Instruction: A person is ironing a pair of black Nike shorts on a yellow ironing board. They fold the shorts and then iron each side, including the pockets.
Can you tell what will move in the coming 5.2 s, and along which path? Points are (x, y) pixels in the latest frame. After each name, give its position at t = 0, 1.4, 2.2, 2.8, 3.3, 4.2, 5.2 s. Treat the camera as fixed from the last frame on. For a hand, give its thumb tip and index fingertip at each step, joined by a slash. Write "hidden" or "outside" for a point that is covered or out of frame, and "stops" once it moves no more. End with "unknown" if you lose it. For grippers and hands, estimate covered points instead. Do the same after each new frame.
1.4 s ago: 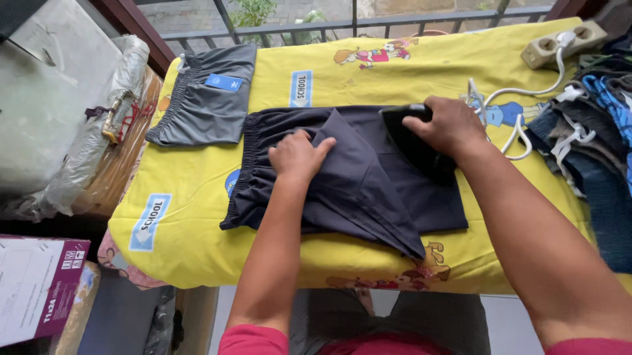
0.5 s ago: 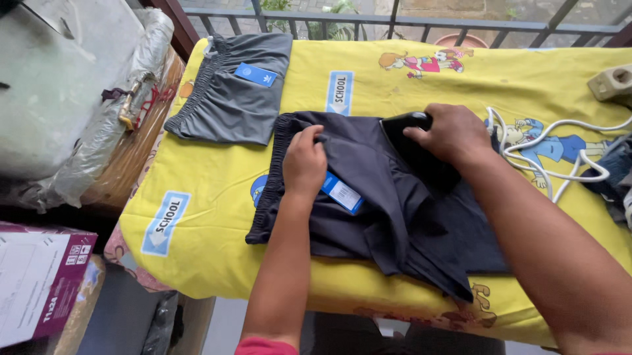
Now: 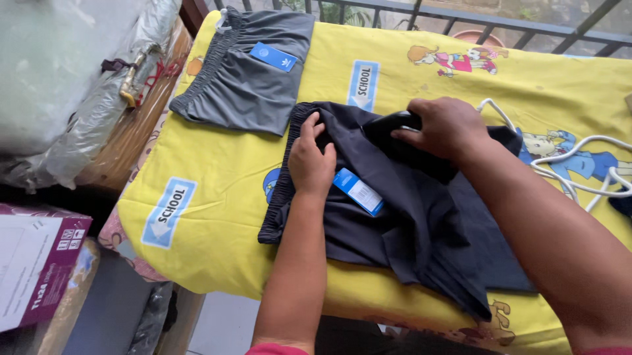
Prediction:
black electric iron: (413, 144) (493, 152) (503, 213) (494, 242) (569, 195) (620, 203) (620, 203)
left hand: (329, 148)/(316, 114) (343, 148)/(308, 109) (344, 145)/(314, 112) (349, 143)/(317, 114) (349, 143)/(326, 127) (353, 146)/(336, 125) (472, 143)/(473, 124)
right hand: (398, 136)/(413, 119) (478, 133)/(501, 127) (488, 188)/(523, 193) (466, 210)/(499, 214) (559, 162)/(607, 167) (527, 132)/(530, 115) (508, 276)/(497, 269)

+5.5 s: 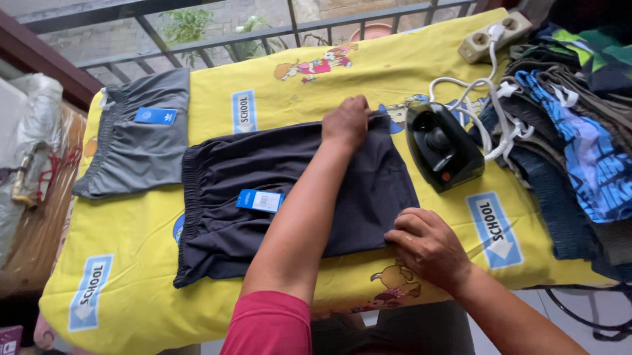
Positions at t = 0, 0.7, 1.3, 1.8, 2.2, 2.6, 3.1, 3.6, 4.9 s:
black Nike shorts: (291, 195) (294, 191) (297, 198) (295, 196) (295, 196) (295, 196) (295, 196) (295, 196) (293, 155)
black electric iron: (441, 145) (441, 145) (433, 149) (367, 176) (368, 188) (360, 158) (366, 152) (431, 131) (436, 127)
left hand: (371, 112)/(365, 112) (375, 108)/(370, 109) (408, 217)/(385, 173) (365, 234)/(324, 189) (364, 239)/(321, 190) (359, 249)/(312, 195) (359, 245)/(309, 198) (300, 200)/(281, 180) (192, 192)/(205, 176)
right hand: (392, 240)/(385, 237) (402, 229)/(399, 236) (426, 134)/(440, 108) (361, 151)/(368, 126) (358, 163)/(364, 142) (353, 143)/(358, 118) (351, 131)/(376, 119) (417, 105)/(446, 95) (394, 147)/(378, 143)

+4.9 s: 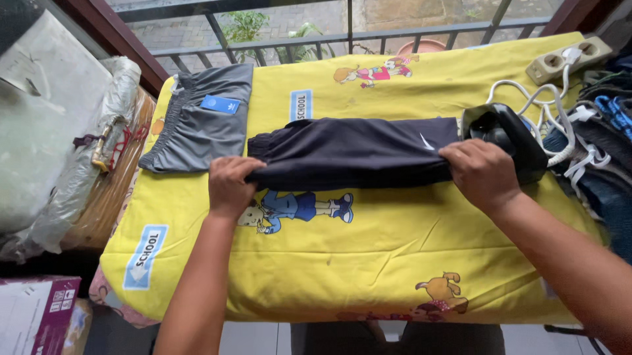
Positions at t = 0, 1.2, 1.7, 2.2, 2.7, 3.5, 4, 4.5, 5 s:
black Nike shorts: (354, 153) (353, 185) (355, 155) (357, 180) (354, 182) (342, 186) stops
black electric iron: (504, 138) (504, 138) (504, 138) (504, 138) (497, 142) (416, 157) (387, 151) (330, 159) (288, 140)
left hand: (250, 177)/(265, 164) (265, 153)/(254, 142) (281, 186)/(234, 164) (257, 211)/(228, 180) (342, 194)/(310, 152) (377, 228)/(351, 173) (375, 216)/(321, 165) (334, 202)/(288, 165) (312, 200)/(267, 169)
right hand: (457, 157)/(441, 152) (425, 149)/(415, 140) (410, 207)/(412, 177) (426, 232)/(423, 224) (470, 130)/(492, 111) (401, 136)/(423, 126) (381, 146)/(385, 122) (319, 158)/(320, 135) (273, 135)/(286, 116)

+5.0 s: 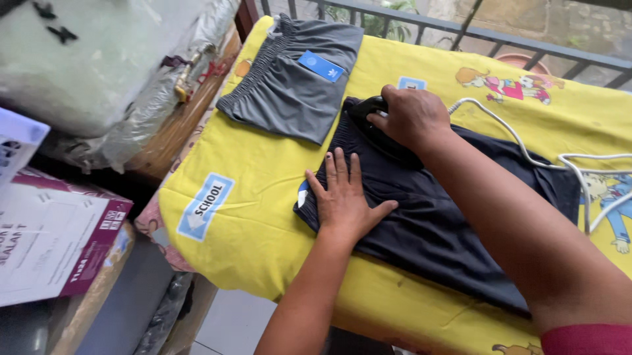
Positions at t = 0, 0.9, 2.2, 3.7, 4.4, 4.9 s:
black electric iron: (387, 131) (527, 179) (540, 283) (424, 236) (381, 230) (342, 209)
left hand: (394, 207)/(353, 155) (395, 204)/(354, 156) (393, 201)/(355, 153) (337, 199)/(354, 185) (322, 191)/(328, 152) (249, 171)/(244, 142)
right hand: (371, 120)/(391, 104) (509, 156)/(526, 146) (531, 257)/(558, 247) (406, 218)/(431, 205) (372, 219)/(387, 197) (328, 186)/(357, 180)

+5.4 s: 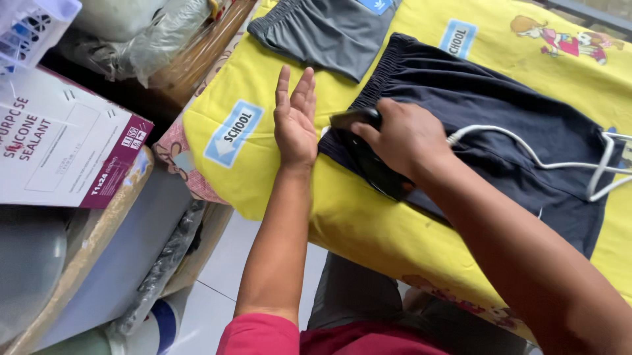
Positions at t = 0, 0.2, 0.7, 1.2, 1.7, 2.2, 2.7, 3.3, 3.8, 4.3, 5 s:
black Nike shorts: (469, 143) (469, 143) (469, 143) (469, 143) (469, 143) (469, 143) (482, 157) (491, 158) (467, 150) (450, 143) (460, 150)
black electric iron: (373, 153) (371, 149) (374, 158) (521, 219) (580, 218) (609, 161) (612, 180) outside (604, 200) outside outside
left hand: (284, 93)/(286, 67) (273, 98)/(274, 69) (292, 99)/(301, 72) (456, 173)/(472, 133) (480, 208)/(465, 151) (479, 208)/(480, 158) (567, 255)/(561, 252) (556, 168)/(558, 165) (551, 236)/(540, 232) (565, 199)/(562, 204) (531, 228)/(555, 203)
right hand: (355, 126)/(385, 126) (357, 126)/(379, 121) (355, 143)/(376, 134) (501, 204)/(528, 196) (589, 186)/(619, 197) (609, 130)/outside outside outside (605, 164)/(627, 167) outside outside

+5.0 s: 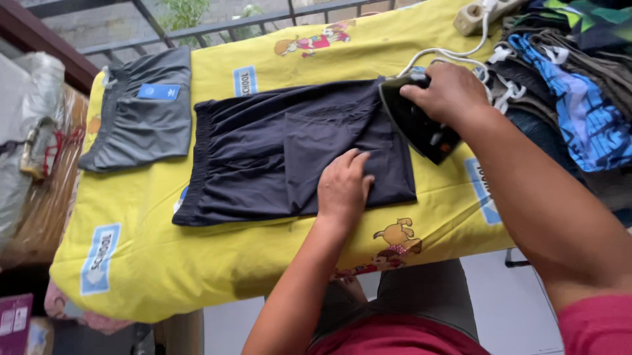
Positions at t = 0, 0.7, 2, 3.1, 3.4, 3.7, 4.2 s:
black Nike shorts: (294, 155) (302, 150) (309, 141) (302, 151) (298, 153) stops
black electric iron: (420, 118) (372, 149) (280, 199) (391, 174) (395, 143) (383, 107) (382, 103)
left hand: (370, 180)/(367, 153) (371, 206)/(330, 167) (236, 213)/(195, 186) (366, 192)/(344, 157) (373, 204)/(352, 167) (342, 160)/(331, 139) (301, 125)/(291, 125)
right hand: (403, 90)/(428, 93) (345, 129)/(367, 123) (259, 200)/(263, 183) (367, 160)/(387, 150) (376, 120)/(400, 115) (365, 86)/(389, 81) (362, 81)/(387, 78)

